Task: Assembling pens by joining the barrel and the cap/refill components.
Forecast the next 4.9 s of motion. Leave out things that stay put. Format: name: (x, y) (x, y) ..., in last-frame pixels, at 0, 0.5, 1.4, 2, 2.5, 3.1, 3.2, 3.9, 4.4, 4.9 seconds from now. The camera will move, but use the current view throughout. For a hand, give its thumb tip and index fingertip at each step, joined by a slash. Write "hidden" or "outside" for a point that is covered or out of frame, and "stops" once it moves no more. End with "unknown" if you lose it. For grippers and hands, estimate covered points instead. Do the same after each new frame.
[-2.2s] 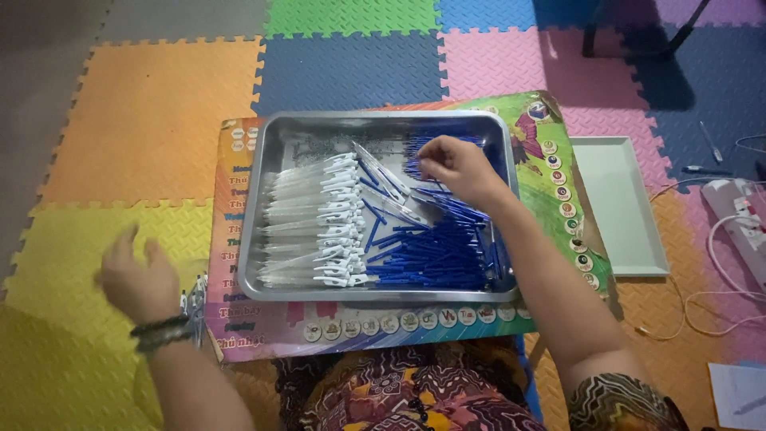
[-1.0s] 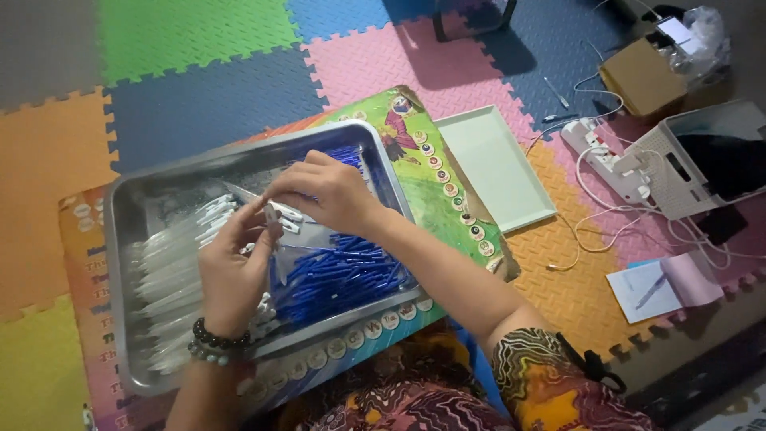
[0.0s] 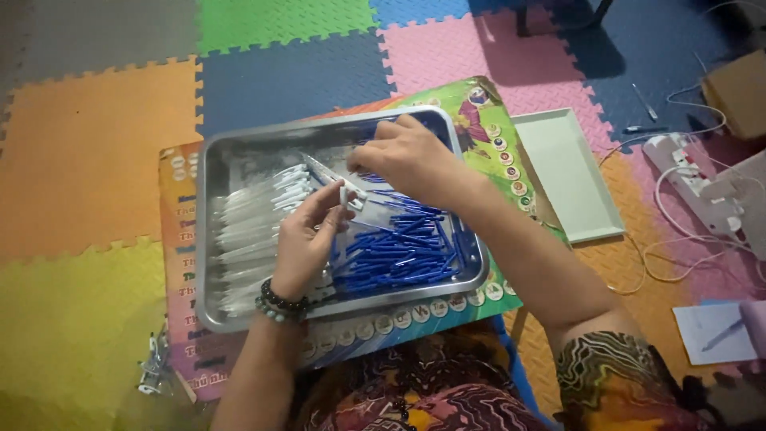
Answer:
metal tray of pen parts: (341, 218) (341, 218) (341, 218) (341, 202) (344, 210) (343, 223) stops
clear pen barrel with white clip: (342, 201) (347, 202) (304, 188) (318, 234) (322, 249) (358, 235) (359, 236) (373, 239) stops
blue pen plunger: hidden hidden hidden hidden hidden hidden (398, 223) (396, 204) (393, 201) (392, 197)
left hand: (339, 208)/(341, 180) (345, 209)/(345, 181) (303, 195)/(285, 160) (321, 241)/(311, 211) (325, 254)/(321, 225) (361, 247)/(357, 217) (362, 251)/(357, 220) (372, 257)/(372, 229) stops
right hand: (358, 162)/(357, 164) (345, 173)/(348, 175) (423, 174)/(421, 142) (463, 200)/(466, 154) (470, 209)/(480, 163) (405, 248)/(407, 240) (405, 237)/(406, 228) (400, 206)/(398, 183) (398, 197)/(390, 171) (401, 199)/(388, 182)

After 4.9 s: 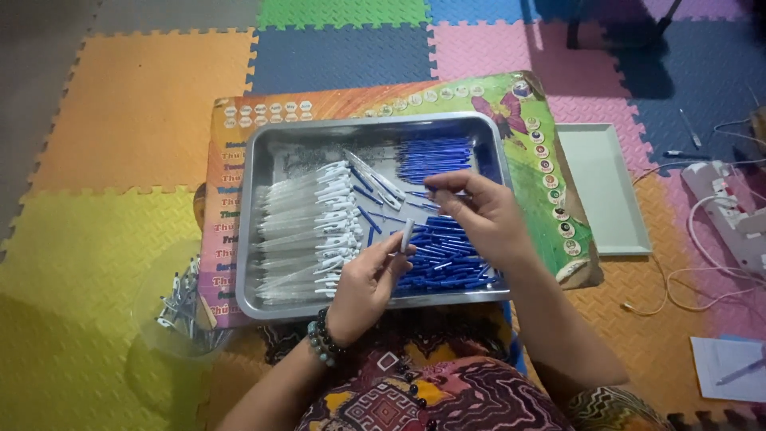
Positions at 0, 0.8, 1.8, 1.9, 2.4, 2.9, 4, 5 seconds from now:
clear pen barrel with white clip: (406, 238) (406, 238) (404, 240) (403, 239) (401, 235) (398, 233) (397, 231) (124, 282)
blue pen plunger: (431, 195) (420, 221) (411, 211) (411, 213) (408, 209) (404, 212) (406, 210) hidden
left hand: (404, 258)/(408, 227) (399, 258)/(408, 229) (400, 260)/(406, 234) (400, 260)/(406, 233) (395, 259)/(402, 229) (390, 254)/(400, 231) (388, 251)/(400, 233) (130, 303)/(121, 295)
right hand: (440, 198)/(429, 179) (431, 216)/(426, 214) (422, 200)/(412, 187) (420, 205)/(416, 190) (419, 201)/(410, 197) (412, 209)/(407, 207) (410, 210)/(409, 213) (406, 222)/(396, 211)

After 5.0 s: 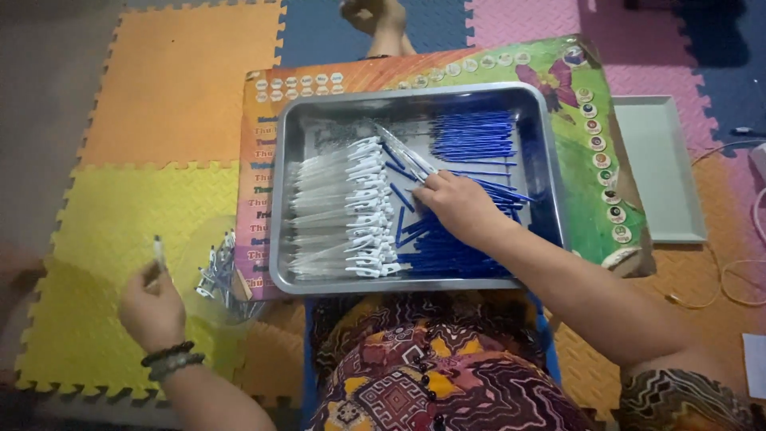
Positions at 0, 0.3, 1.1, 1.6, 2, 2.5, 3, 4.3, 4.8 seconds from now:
clear pen barrel with white clip: (159, 256) (194, 271) hidden hidden hidden hidden hidden hidden hidden
clear pen barrel with white clip: (407, 153) (407, 156) (423, 185) (436, 216) (432, 218) (417, 213) (418, 214) stops
left hand: (165, 276)/(157, 268) (196, 284)/(190, 283) (383, 218)/(390, 192) (419, 245)/(429, 223) (419, 248)/(426, 225) (409, 242)/(417, 220) stops
right hand: (428, 202)/(419, 192) (433, 171)/(440, 174) (445, 191)/(445, 193) (445, 185)/(445, 180) (438, 203)/(435, 196) (437, 199)/(441, 198) (474, 158)/(467, 156) (448, 152)/(422, 140) (439, 204)/(443, 207)

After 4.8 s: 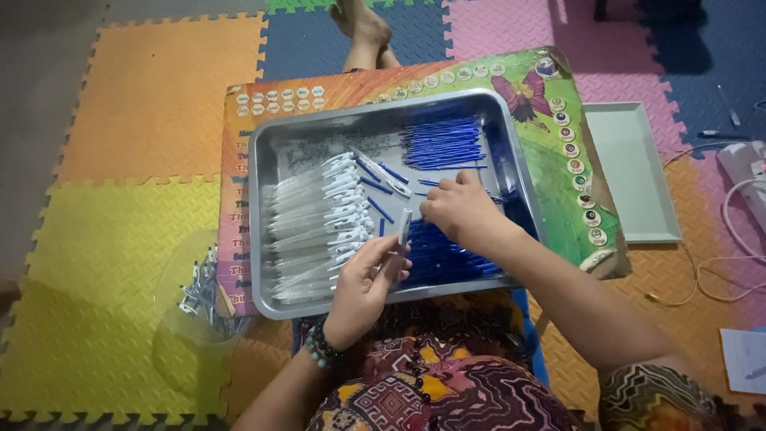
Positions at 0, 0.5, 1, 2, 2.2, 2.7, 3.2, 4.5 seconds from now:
right hand: (425, 212)/(429, 215) (433, 205)/(425, 198) (450, 196)/(443, 191) (419, 189)/(414, 177) (418, 191)/(412, 173) (423, 191)/(413, 180) (420, 196)/(408, 192) (422, 203)/(416, 203)

